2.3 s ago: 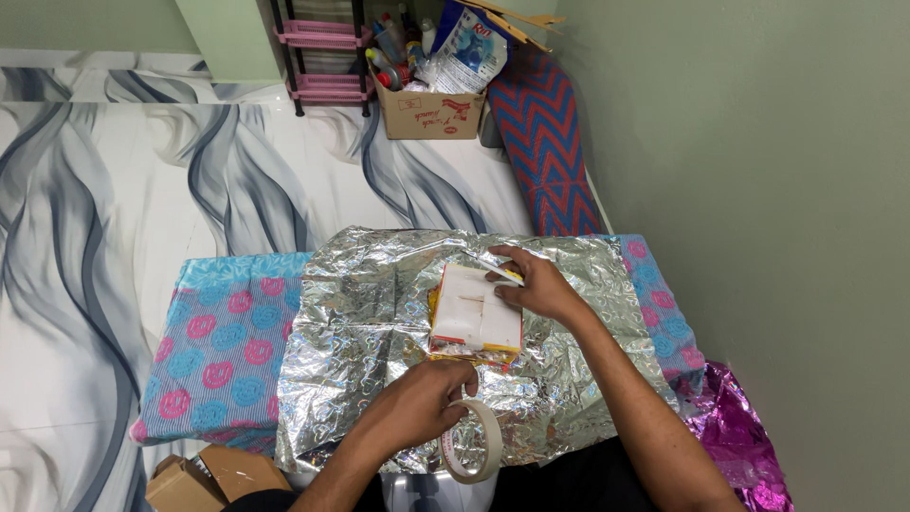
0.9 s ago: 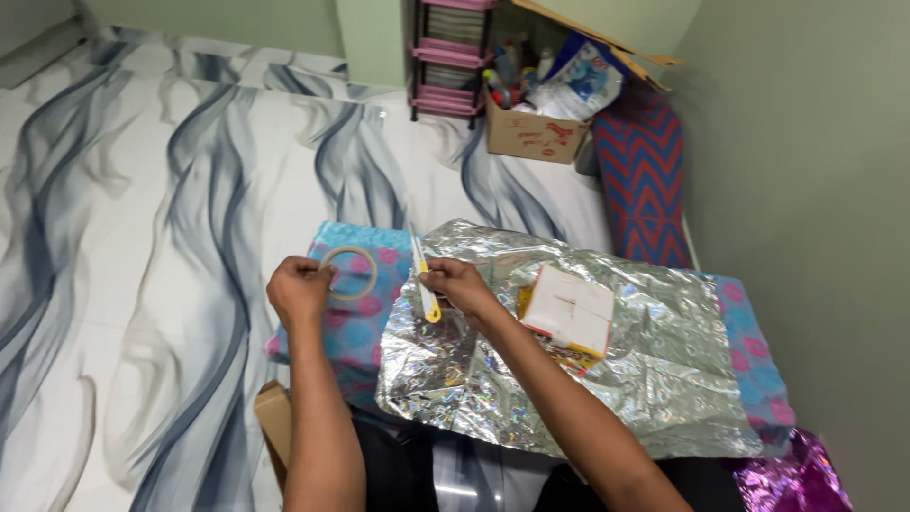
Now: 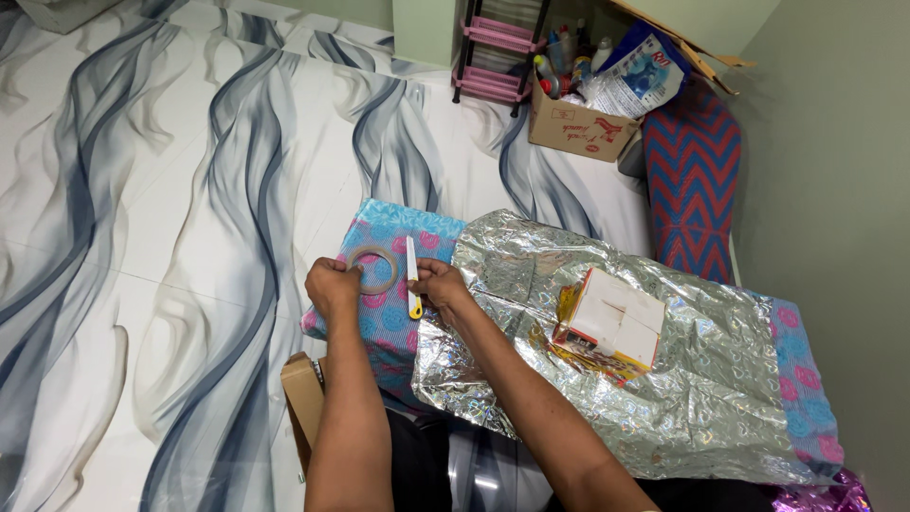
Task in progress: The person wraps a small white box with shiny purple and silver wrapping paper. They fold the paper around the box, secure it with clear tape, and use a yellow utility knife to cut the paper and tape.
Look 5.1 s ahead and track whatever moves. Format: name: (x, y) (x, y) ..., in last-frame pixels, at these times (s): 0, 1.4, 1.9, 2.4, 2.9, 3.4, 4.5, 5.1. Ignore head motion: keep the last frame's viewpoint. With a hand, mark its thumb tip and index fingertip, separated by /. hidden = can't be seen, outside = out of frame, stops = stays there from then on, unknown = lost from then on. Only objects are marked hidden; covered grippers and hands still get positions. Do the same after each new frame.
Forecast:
small white box: (614, 323) (614, 323) (614, 323) (614, 323) (614, 323) (608, 328) (621, 305) (659, 312)
purple and silver wrapping paper sheet: (597, 358) (597, 358) (597, 358) (608, 361) (604, 343) (591, 333) (566, 324) (563, 325)
left hand: (360, 269)/(342, 272) (393, 234)/(386, 235) (578, 406)/(562, 382) (619, 431)/(606, 417) (557, 371)/(568, 357) (570, 362)/(577, 352) (617, 269)/(604, 257) (568, 378)/(547, 301)
right hand: (408, 285)/(409, 265) (458, 321)/(464, 316) (659, 477)/(646, 448) (674, 440)/(668, 426) (639, 453)/(638, 430) (644, 311)/(642, 307) (558, 367)/(583, 337) (625, 368)/(658, 294)

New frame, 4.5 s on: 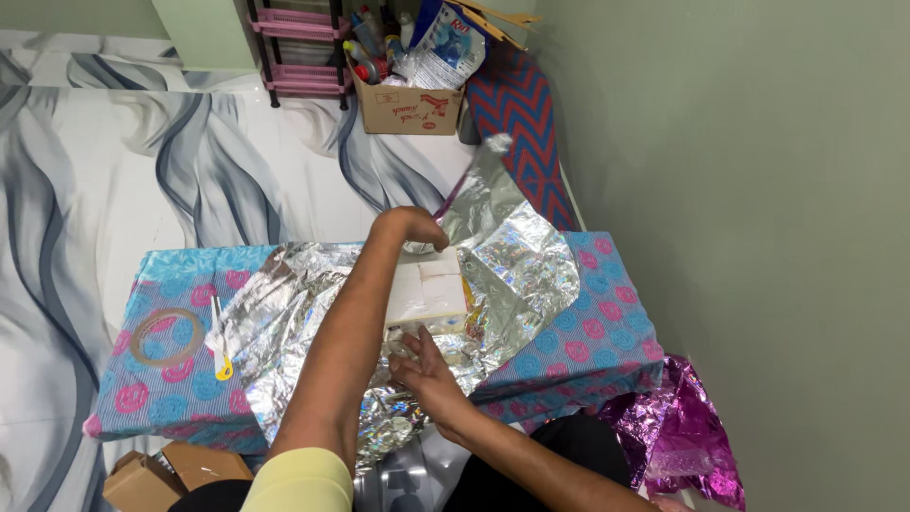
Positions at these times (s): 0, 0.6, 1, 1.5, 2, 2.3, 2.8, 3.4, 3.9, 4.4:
purple and silver wrapping paper sheet: (409, 316) (401, 320) (388, 313) (390, 311) (401, 304) (413, 312) (430, 322) (427, 329) (427, 329) (424, 336)
left hand: (440, 248)/(431, 238) (411, 373)/(373, 303) (365, 377)/(350, 308) (249, 335)/(187, 337) (215, 312)/(183, 298) (214, 276)/(192, 267) (233, 255)/(220, 246) (409, 341)/(396, 282) (366, 315)/(367, 273) (379, 234)/(376, 198)
right hand: (396, 366)/(423, 325) (463, 343)/(475, 263) (478, 313)/(471, 277) (548, 269)/(573, 262) (566, 253)/(563, 250) (595, 281)/(592, 274) (620, 348)/(619, 348) (477, 344)/(477, 301) (494, 310)/(482, 274) (445, 213)/(442, 196)

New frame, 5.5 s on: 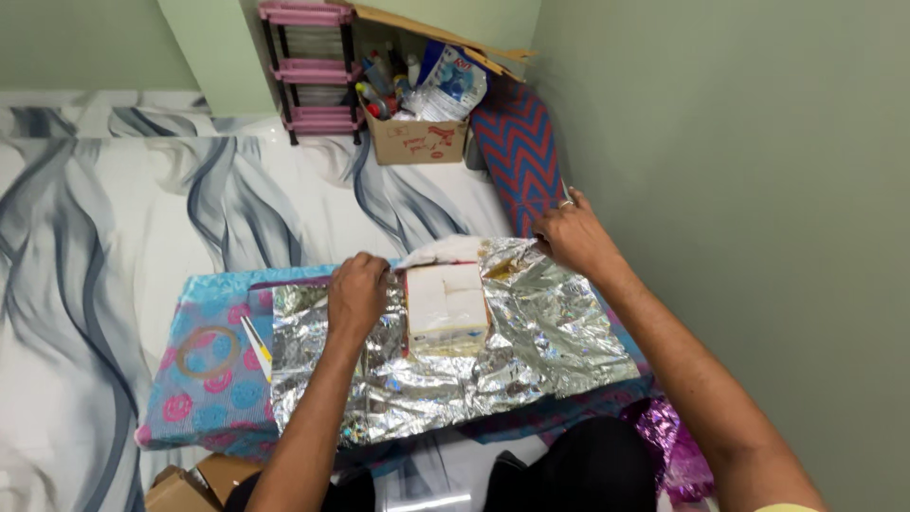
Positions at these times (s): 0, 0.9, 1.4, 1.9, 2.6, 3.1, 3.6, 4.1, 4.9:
left hand: (386, 267)/(386, 263) (385, 263)/(385, 257) (386, 260)/(386, 255) (391, 277)/(394, 272) (388, 304)/(394, 300) (389, 304)/(397, 298) (389, 302)/(399, 296) (390, 303)/(398, 298) (493, 463)/(483, 369)
right hand: (540, 252)/(543, 237) (485, 352)/(493, 300) (470, 350)/(491, 321) (504, 267)/(494, 227) (523, 288)/(519, 282) (533, 285)/(523, 284) (526, 318)/(519, 302) (455, 340)/(443, 276) (461, 338)/(442, 278)

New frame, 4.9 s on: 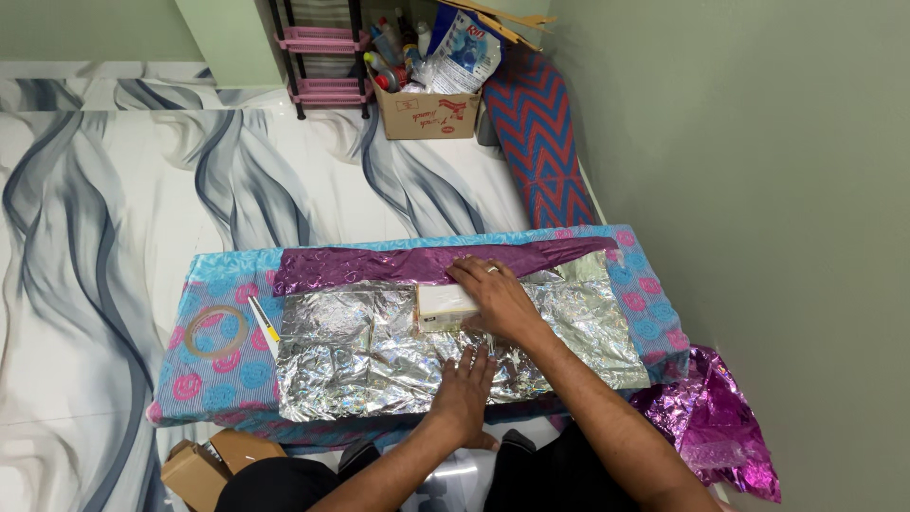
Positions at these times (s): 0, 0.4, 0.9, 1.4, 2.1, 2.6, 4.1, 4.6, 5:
small white box: (446, 304) (446, 304) (446, 304) (452, 274) (458, 290) stops
purple and silver wrapping paper sheet: (455, 337) (456, 335) (458, 332) (450, 318) (450, 322) stops
left hand: (496, 451)/(489, 359) (503, 455)/(501, 384) (448, 324)/(456, 250) (436, 316)/(440, 270) (456, 276)/(484, 267) (449, 286)/(480, 272) stops
right hand: (468, 328)/(450, 268) (467, 324)/(451, 267) (468, 324)/(452, 272) (484, 318)/(477, 272) (493, 286)/(486, 276) (491, 281)/(491, 275) (482, 293)/(479, 287) (479, 299)/(482, 290) (490, 293)/(491, 285)

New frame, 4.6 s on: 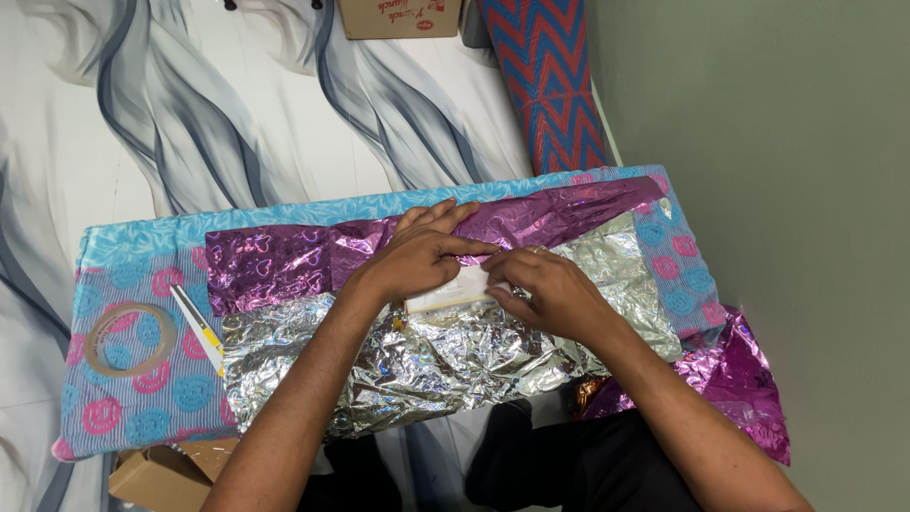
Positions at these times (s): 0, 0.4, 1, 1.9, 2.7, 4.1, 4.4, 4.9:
right hand: (491, 296)/(495, 284) (504, 285)/(507, 275) (510, 278)/(509, 266) (510, 273)/(506, 262) (507, 274)/(502, 263) (506, 274)/(502, 264) (501, 277)/(502, 263) (495, 279)/(506, 263)

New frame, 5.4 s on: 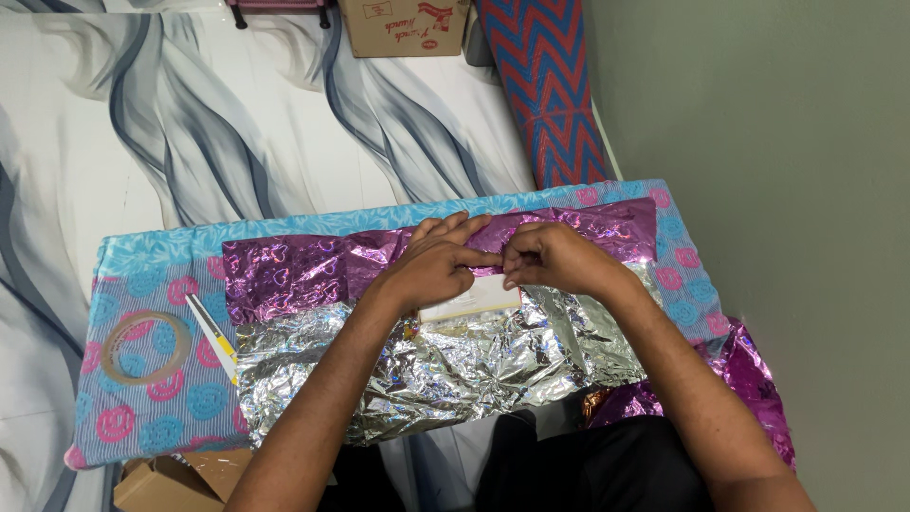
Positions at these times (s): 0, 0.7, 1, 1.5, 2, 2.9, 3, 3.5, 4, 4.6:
left hand: (466, 282)/(495, 263) (466, 281)/(495, 264) (465, 279)/(496, 262) (464, 277)/(498, 261) (466, 280)/(500, 262) (452, 288)/(492, 268) (454, 288)/(494, 271) (465, 299)/(486, 278) stops
right hand: (506, 288)/(511, 271) (508, 290)/(511, 271) (510, 281)/(506, 269) (508, 280)/(508, 266) (513, 281)/(509, 269) (514, 278)/(514, 266) (511, 278)/(510, 264) (506, 272)/(499, 258) (507, 262)/(502, 244) (499, 266)/(496, 235)

